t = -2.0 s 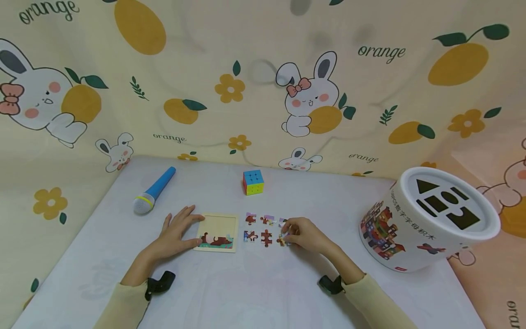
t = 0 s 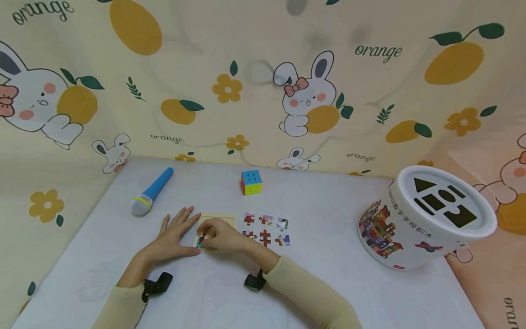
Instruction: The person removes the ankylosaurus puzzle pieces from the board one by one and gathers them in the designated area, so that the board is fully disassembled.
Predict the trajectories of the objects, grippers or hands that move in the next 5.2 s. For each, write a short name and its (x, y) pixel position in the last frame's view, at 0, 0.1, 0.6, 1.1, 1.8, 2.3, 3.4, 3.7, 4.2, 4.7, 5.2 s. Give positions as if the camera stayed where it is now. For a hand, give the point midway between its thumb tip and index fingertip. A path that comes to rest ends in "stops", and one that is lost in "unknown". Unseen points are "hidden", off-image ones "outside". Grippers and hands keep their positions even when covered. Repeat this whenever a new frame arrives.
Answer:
teal corner puzzle piece with narrow red shape: (201, 241) (201, 241) (200, 241) (200, 241) (202, 242) (207, 242) (245, 254) stops
right hand: (204, 239) (204, 240) (202, 243) (205, 239) (207, 239) (211, 237) (249, 250) (250, 251) (250, 252) (249, 251) (250, 248)

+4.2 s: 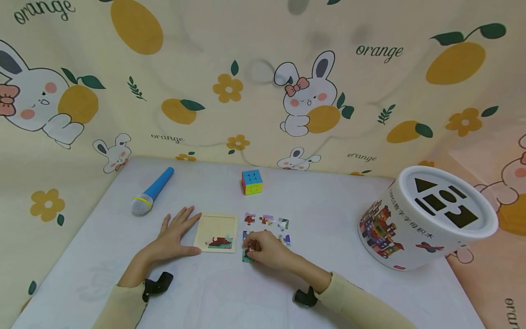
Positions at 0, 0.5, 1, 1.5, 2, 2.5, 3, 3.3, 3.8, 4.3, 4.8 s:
red and teal edge puzzle piece: (215, 242) (215, 242) (215, 242) (215, 242) (215, 242) (212, 242) (212, 241) (213, 240) (216, 239) (222, 228) (248, 234)
right hand: (250, 252) (249, 251) (250, 247) (243, 236) (220, 239) (217, 241) (217, 242) (218, 239) (220, 236) (227, 224) (252, 230)

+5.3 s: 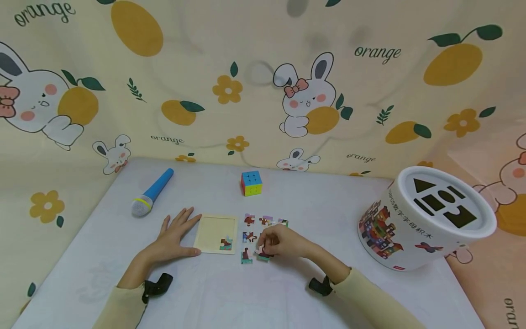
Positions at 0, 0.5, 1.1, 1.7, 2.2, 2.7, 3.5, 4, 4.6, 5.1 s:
teal corner puzzle piece with red patch: (226, 244) (226, 244) (226, 244) (226, 244) (226, 244) (226, 244) (223, 243) (222, 243) (222, 245) (244, 243)
right hand: (266, 249) (269, 254) (269, 250) (268, 246) (255, 239) (226, 241) (226, 241) (226, 244) (230, 247) (250, 242)

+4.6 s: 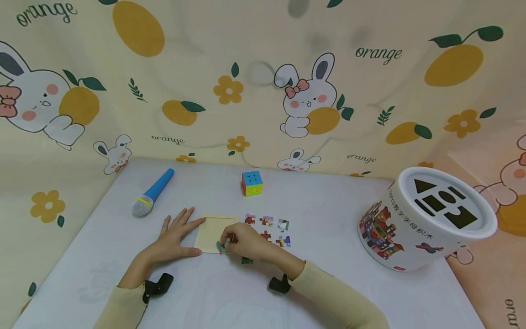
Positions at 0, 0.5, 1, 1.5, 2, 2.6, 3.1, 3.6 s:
teal corner puzzle piece with red patch: (223, 245) (245, 243) (279, 254) (286, 258) stops
right hand: (231, 247) (251, 243) (284, 256) (291, 259) (292, 257) stops

